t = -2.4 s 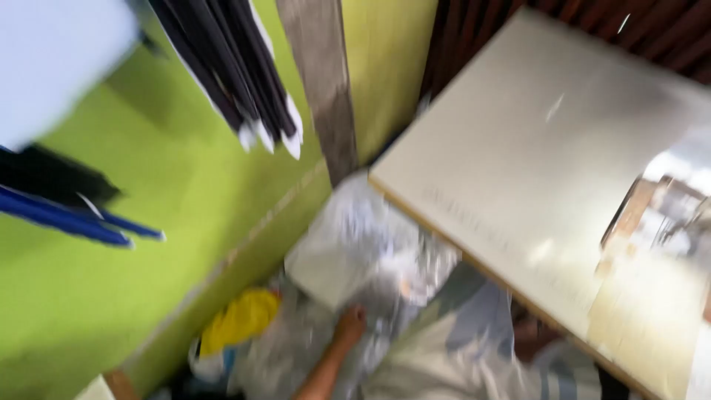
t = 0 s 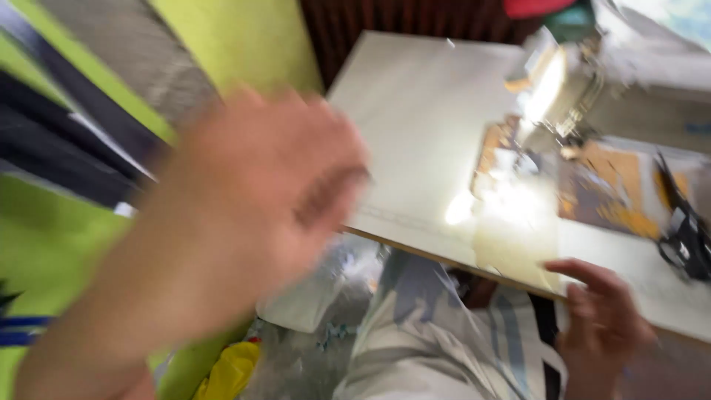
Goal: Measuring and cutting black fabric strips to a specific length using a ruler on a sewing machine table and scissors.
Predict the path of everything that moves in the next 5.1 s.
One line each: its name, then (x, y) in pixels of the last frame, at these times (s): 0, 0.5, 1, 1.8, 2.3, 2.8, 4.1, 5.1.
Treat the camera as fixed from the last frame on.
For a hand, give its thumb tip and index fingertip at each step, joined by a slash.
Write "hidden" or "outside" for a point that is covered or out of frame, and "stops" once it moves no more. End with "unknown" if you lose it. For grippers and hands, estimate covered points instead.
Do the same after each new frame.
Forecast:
black scissors: (682, 222) (682, 222) (682, 222) (682, 222) (682, 222) (682, 222) (593, 347) outside
black fabric strip with white ends: hidden (201, 244) (291, 275) (375, 279) (426, 281) (426, 281) (447, 272) (395, 290)
black fabric strip with white ends: hidden (354, 318) (432, 327) (570, 363) (606, 382) (653, 391) (515, 292) (513, 306)
left hand: (350, 200)/(358, 184) (508, 338)/(503, 332) (563, 352)/(552, 345) (447, 294)/(463, 293) (518, 374)/(531, 345) (484, 329)/(508, 322) (452, 275)/(475, 268) (438, 329)/(481, 332)
right hand: (557, 293)/(550, 273) (489, 348)/(483, 334) (576, 375)/(592, 396) (702, 389)/outside outside/(696, 386) outside (629, 382)/outside outside

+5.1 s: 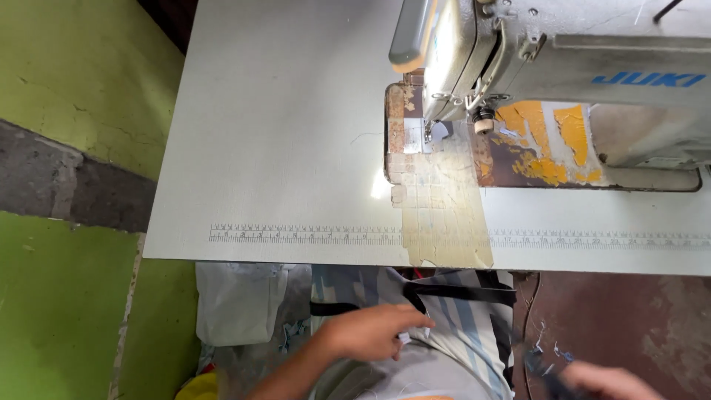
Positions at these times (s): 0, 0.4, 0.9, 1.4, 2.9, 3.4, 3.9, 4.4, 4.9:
black scissors: (544, 364) (606, 184) stops
black fabric strip with white ends: (336, 309) (344, 333) (348, 319) (348, 306) (294, 289) (268, 262) (229, 225) (342, 229) (346, 228)
left hand: (390, 342)/(432, 327) outside/(516, 387) (473, 391)/(522, 372) (447, 358)/(456, 313) (51, 219)/(72, 225) unknown
right hand: (563, 395)/outside (613, 222)/(620, 216) (445, 359)/(424, 353) (440, 373)/(420, 373) (559, 356)/(567, 373) (542, 277)/(540, 276) (469, 243)/(465, 247) (460, 243)/(447, 248) (460, 245)/(442, 247)

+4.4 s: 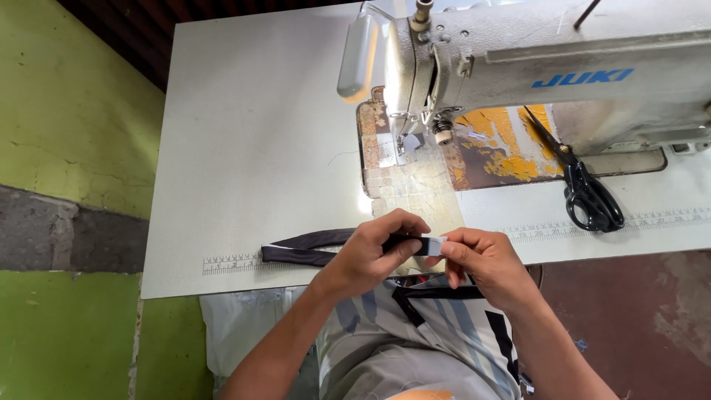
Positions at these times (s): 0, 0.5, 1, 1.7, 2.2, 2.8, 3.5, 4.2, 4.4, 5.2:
black fabric strip with white ends: (328, 244) (332, 244) (393, 247) (342, 264) (334, 266) (316, 248) (318, 238) (307, 242) stops
left hand: (416, 243)/(424, 234) (427, 248)/(430, 234) (355, 266)/(335, 281) (239, 277)/(225, 277) (221, 276)/(211, 250) (209, 259)/(204, 236) (218, 242)/(225, 236) (209, 247)/(199, 235) stops
right hand: (443, 245)/(432, 250) (442, 247)/(427, 251) (501, 242)/(495, 238) (466, 260)/(465, 259) (450, 267)/(453, 265) (427, 240)/(431, 246) (416, 227)/(431, 241) (404, 231)/(421, 242) (406, 231)/(420, 240) (409, 224)/(413, 230)

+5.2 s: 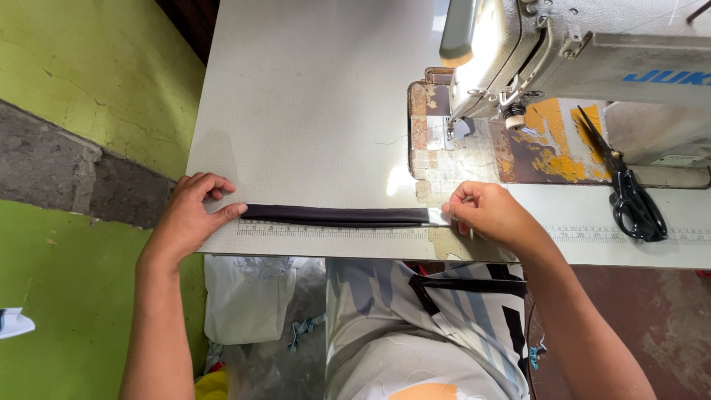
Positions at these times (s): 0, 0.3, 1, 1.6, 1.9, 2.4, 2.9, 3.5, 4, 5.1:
black fabric strip with white ends: (342, 216) (342, 217) (343, 217) (335, 215) (349, 215) (359, 220) (361, 228) (361, 225) (356, 219) (338, 215)
left hand: (244, 211)/(230, 195) (245, 207)/(231, 197) (254, 213)/(242, 215) (231, 206)/(220, 203) (239, 210)/(234, 197) (247, 215)/(246, 187) (255, 226)/(244, 193) (271, 226)/(267, 204) (255, 217)/(259, 203) (243, 213)/(232, 190)
right hand: (449, 212)/(451, 218) (477, 207)/(472, 206) (438, 220)/(436, 200) (436, 223)/(432, 216) (461, 227)/(458, 219) (466, 234)/(462, 234) (469, 234)/(464, 240) (455, 227)/(455, 234) (454, 219)/(458, 230) (432, 215)/(446, 228)

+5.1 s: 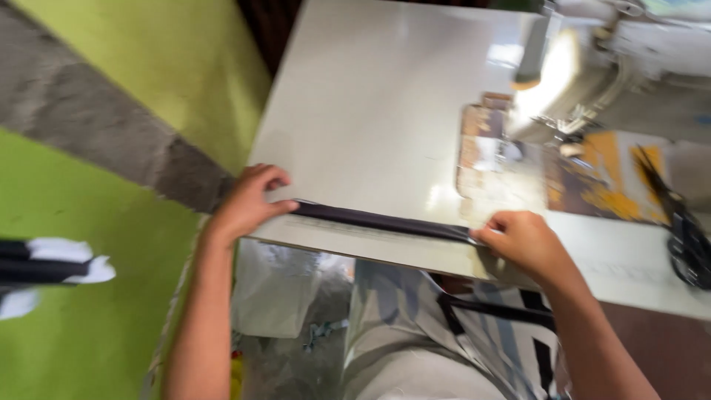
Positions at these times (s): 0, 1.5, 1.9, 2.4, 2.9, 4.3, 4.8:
black fabric strip with white ends: (383, 221) (398, 224) (395, 222) (399, 223) (399, 223) (421, 231) (414, 237)
left hand: (295, 208)/(288, 185) (394, 209)/(394, 191) (487, 231)/(480, 236) (490, 231)/(482, 239) (489, 233)/(481, 240) (460, 243)/(447, 243) (331, 231)/(332, 236)
right hand: (476, 234)/(489, 249) (478, 239)/(483, 245) (497, 233)/(497, 244) (490, 248)/(487, 244) (491, 246)/(492, 252) (502, 253)/(498, 252) (506, 247)/(506, 256)

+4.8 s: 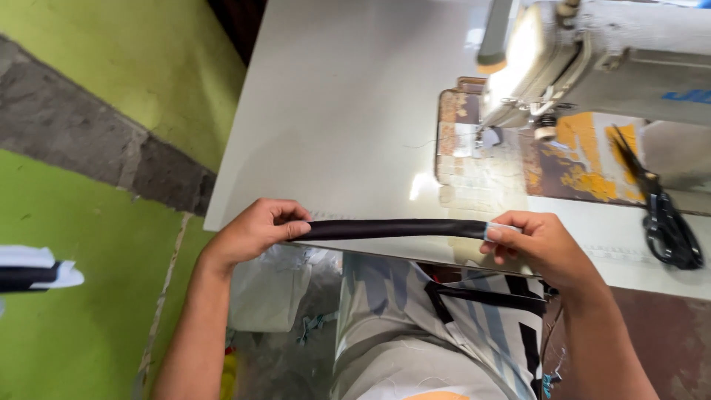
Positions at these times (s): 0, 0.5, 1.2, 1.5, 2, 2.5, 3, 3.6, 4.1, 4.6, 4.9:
black fabric strip with white ends: (394, 228) (376, 236) (372, 235) (362, 236) (361, 237) (361, 237) (362, 236) (362, 236) (362, 236) (367, 235) (406, 249)
left hand: (309, 225)/(311, 230) (280, 222)/(275, 208) (269, 220)/(245, 200) (266, 222)/(241, 202) (265, 224)/(240, 202) (266, 224)/(241, 202) (266, 223)/(241, 201) (267, 223)/(242, 201) (267, 223)/(242, 201) (281, 232)/(274, 217) (307, 250)/(300, 255)
right hand: (486, 233)/(488, 243) (464, 244)/(474, 257) (463, 251)/(478, 240) (457, 252)/(473, 238) (457, 254)/(474, 239) (461, 251)/(476, 237) (461, 251)/(476, 239) (461, 252)/(477, 238) (462, 252)/(476, 238) (456, 250)/(457, 245) (523, 259)/(521, 255)

